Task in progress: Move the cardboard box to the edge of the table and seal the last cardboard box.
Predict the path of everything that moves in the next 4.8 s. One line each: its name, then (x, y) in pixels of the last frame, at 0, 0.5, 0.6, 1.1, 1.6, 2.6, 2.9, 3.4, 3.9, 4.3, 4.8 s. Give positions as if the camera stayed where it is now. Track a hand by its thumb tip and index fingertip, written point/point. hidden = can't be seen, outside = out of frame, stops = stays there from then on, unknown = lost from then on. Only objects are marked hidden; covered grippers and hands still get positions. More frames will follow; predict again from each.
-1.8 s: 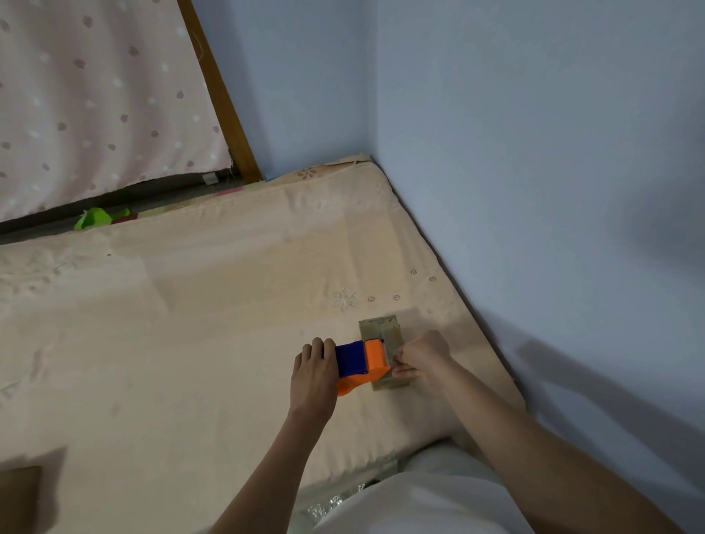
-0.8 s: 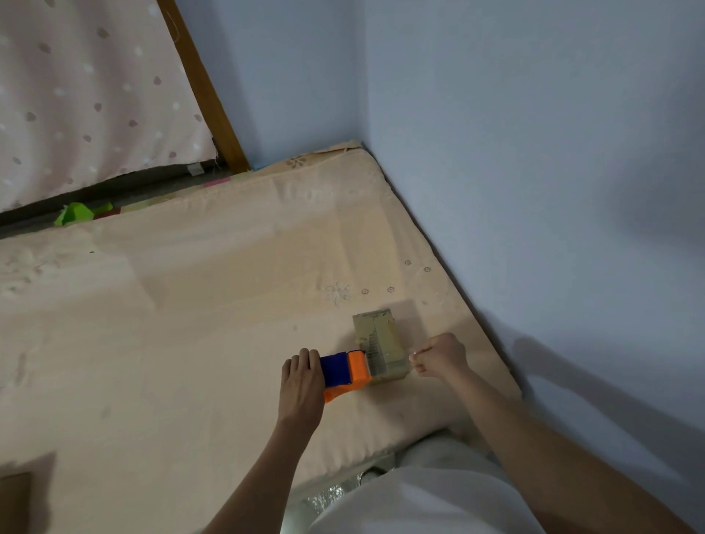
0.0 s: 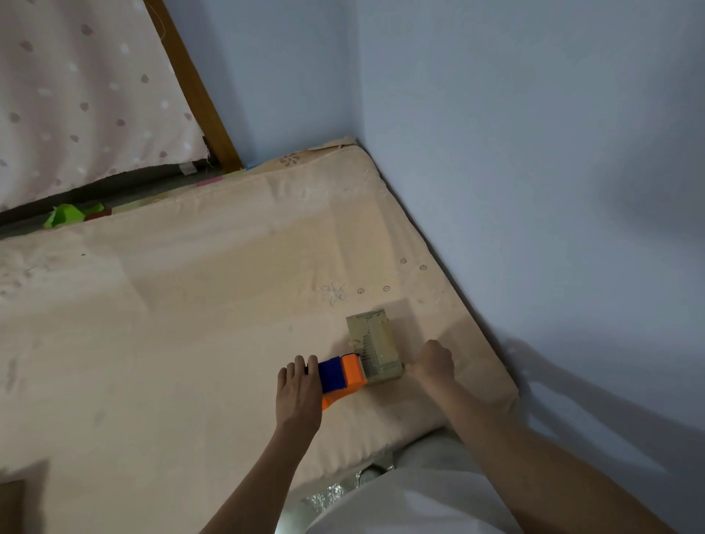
orange and blue tape dispenser: (331, 380) (326, 377) (325, 377) (321, 378) (315, 380) (310, 376) (290, 379) (309, 380) (297, 392) stops
left hand: (317, 394)/(313, 362) (315, 391)/(312, 357) (312, 395)/(312, 357) (307, 395)/(306, 360) (295, 406)/(296, 373) (310, 396)/(320, 354) (299, 393)/(303, 355) (302, 390)/(298, 384) (369, 366)/(372, 370) (359, 373)/(360, 374) unknown
right hand: (410, 364)/(420, 357) (371, 363)/(398, 348) (372, 365)/(399, 349) (374, 362)/(398, 349) (374, 364)/(399, 351) (369, 364)/(389, 353) stops

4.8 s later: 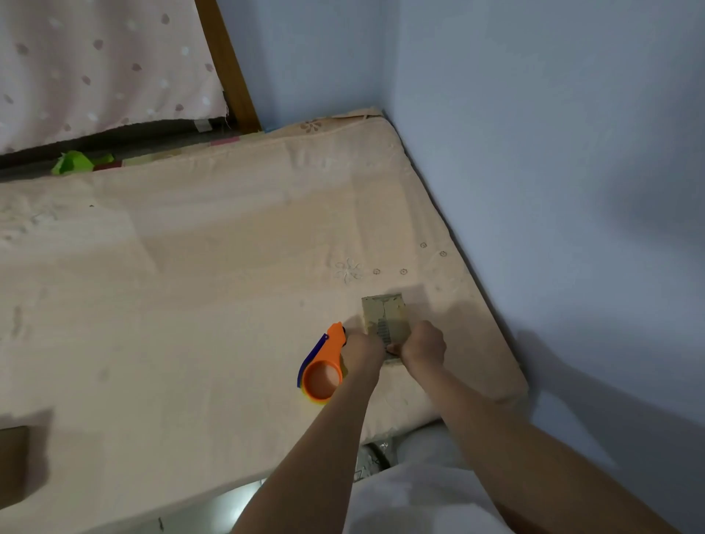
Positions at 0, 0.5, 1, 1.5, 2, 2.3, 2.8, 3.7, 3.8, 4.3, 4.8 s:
small cardboard box: (386, 328) (385, 320) (384, 348) (387, 352) stops
right hand: (384, 349)/(406, 341) (413, 307)/(412, 322) (413, 319)/(401, 317) (410, 327)/(405, 326) (405, 325)/(403, 325) (397, 321)/(399, 323) (400, 320)/(401, 324) (390, 323)/(399, 330) (390, 326)/(399, 330) (382, 319)/(399, 326) (415, 319)/(413, 340)

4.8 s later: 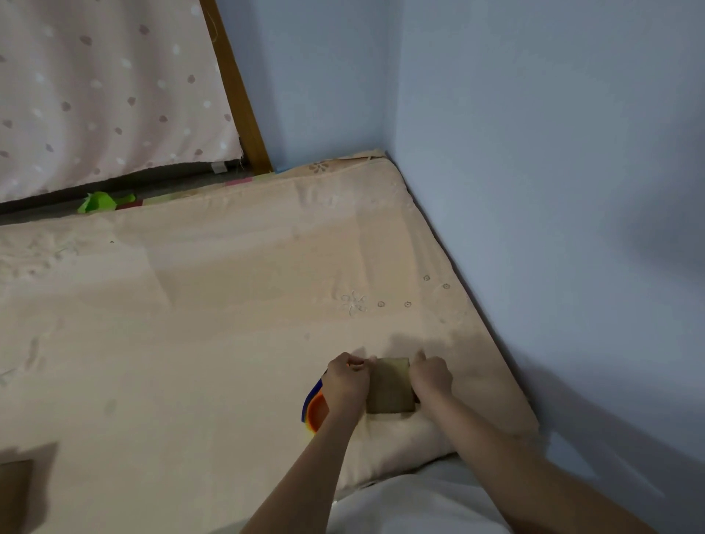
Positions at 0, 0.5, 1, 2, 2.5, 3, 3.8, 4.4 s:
orange and blue tape dispenser: (316, 403) (316, 403) (316, 403) (316, 403) (316, 403) (316, 403) (316, 403) (334, 396)
small cardboard box: (390, 385) (387, 389) (396, 381) (399, 365) (397, 386) (394, 370) (389, 367) (388, 368)
left hand: (368, 354)/(364, 363) (361, 362)/(363, 363) (362, 347)/(363, 361) (384, 351)/(372, 337) (378, 386)/(372, 377) (381, 366)/(370, 361) (379, 366)/(372, 359) (318, 399)/(316, 390)
right hand: (419, 350)/(417, 371) (401, 351)/(405, 365) (407, 342)/(409, 352) (405, 382)/(411, 383) (401, 357)/(396, 342) (400, 374)/(403, 369) stops

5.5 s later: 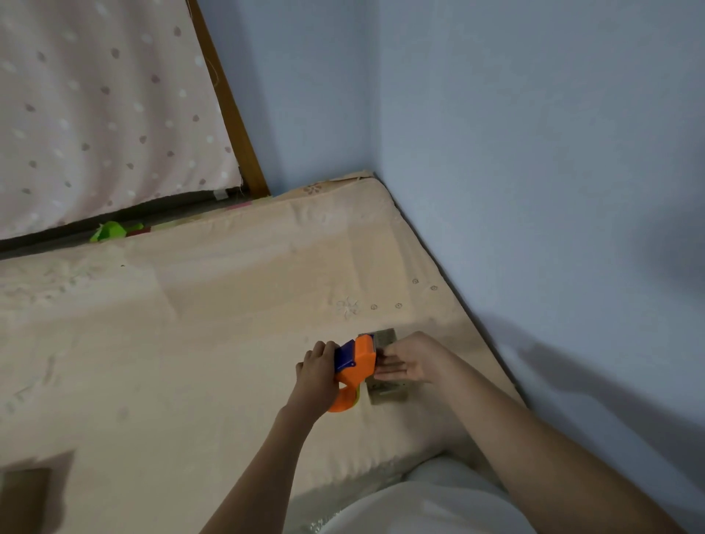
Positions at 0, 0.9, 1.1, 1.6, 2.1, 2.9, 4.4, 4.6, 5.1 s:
orange and blue tape dispenser: (347, 372) (348, 385) (347, 386) (345, 391) (344, 393) (345, 395) (346, 393) (344, 391) (326, 392)
left hand: (333, 373)/(340, 349) (345, 393)/(336, 368) (343, 400)/(334, 373) (336, 405)/(330, 381) (329, 425)/(328, 392) (328, 412)/(332, 376) (328, 408)/(335, 370) (326, 405)/(335, 368) (316, 404)/(317, 371)
right hand: (379, 358)/(377, 358) (398, 367)/(398, 371) (402, 375)/(403, 374) (410, 374)/(413, 378) (408, 381)/(415, 383) (408, 383)/(408, 387) (385, 384)/(406, 373) stops

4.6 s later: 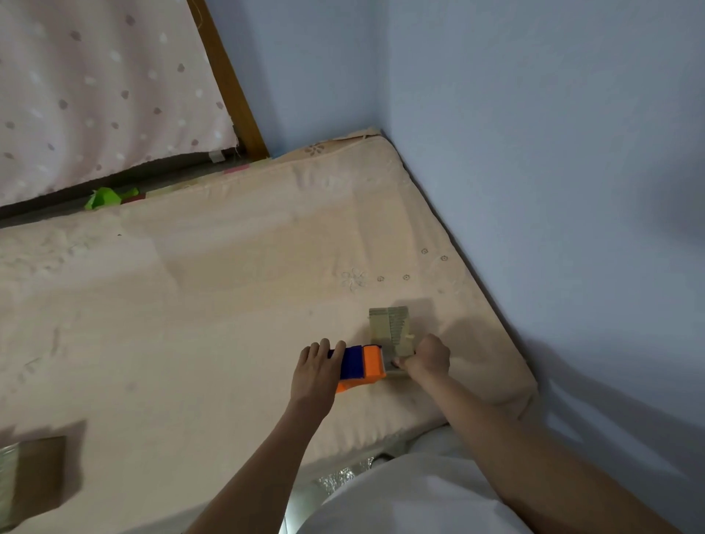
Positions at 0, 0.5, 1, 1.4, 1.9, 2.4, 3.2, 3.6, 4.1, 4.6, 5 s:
orange and blue tape dispenser: (349, 368) (330, 369) (328, 371) (294, 367) (328, 374) (320, 372) stops
small cardboard box: (392, 340) (390, 342) (389, 342) (390, 340) (390, 342) (390, 342) (390, 340) (391, 339) (391, 331) (392, 348) (387, 359)
left hand: (331, 381)/(340, 345) (320, 380)/(321, 347) (310, 384)/(320, 346) (308, 373)/(311, 346) (310, 385)/(312, 382) (371, 360)/(367, 359) (367, 360)/(364, 359) (365, 358)/(364, 368) (363, 349)/(369, 355) (355, 345)/(365, 329) (356, 342)/(364, 336)
right hand: (391, 360)/(411, 350) (390, 360)/(412, 351) (389, 359)/(411, 349) (390, 360)/(412, 348) (389, 358)/(411, 350) (391, 358)/(408, 356) (390, 358)/(403, 355) (392, 361)/(405, 358) (390, 350)/(405, 349) (423, 326)/(407, 327) (415, 331)/(406, 335)

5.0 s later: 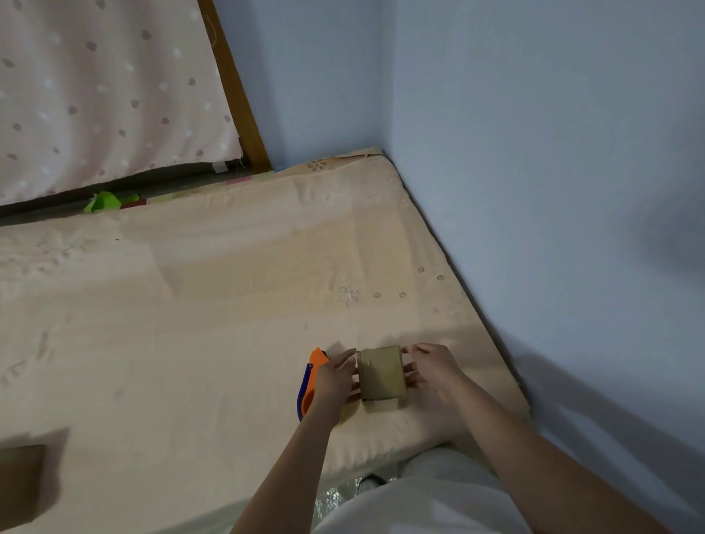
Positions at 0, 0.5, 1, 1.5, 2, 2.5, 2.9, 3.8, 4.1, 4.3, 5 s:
small cardboard box: (381, 377) (383, 377) (385, 378) (384, 377) (384, 379) (386, 380) (387, 380) (391, 364) (392, 363) (394, 363) (336, 358)
left hand: (351, 358)/(359, 353) (356, 355)/(360, 352) (359, 355)/(361, 351) (370, 345)/(359, 357) (363, 351)/(367, 356) (360, 347)/(361, 368) (365, 345)/(363, 369) (380, 359)/(365, 349) (381, 359)/(379, 358) (385, 360)/(386, 360) (325, 365)/(326, 359)
right hand: (410, 349)/(401, 353) (398, 349)/(398, 350) (399, 347)/(397, 350) (394, 339)/(406, 349) (395, 346)/(398, 355) (396, 344)/(400, 363) (396, 342)/(399, 358) (397, 361)/(401, 360) (395, 355)/(401, 363) (390, 358)/(398, 363) (338, 357)/(341, 354)

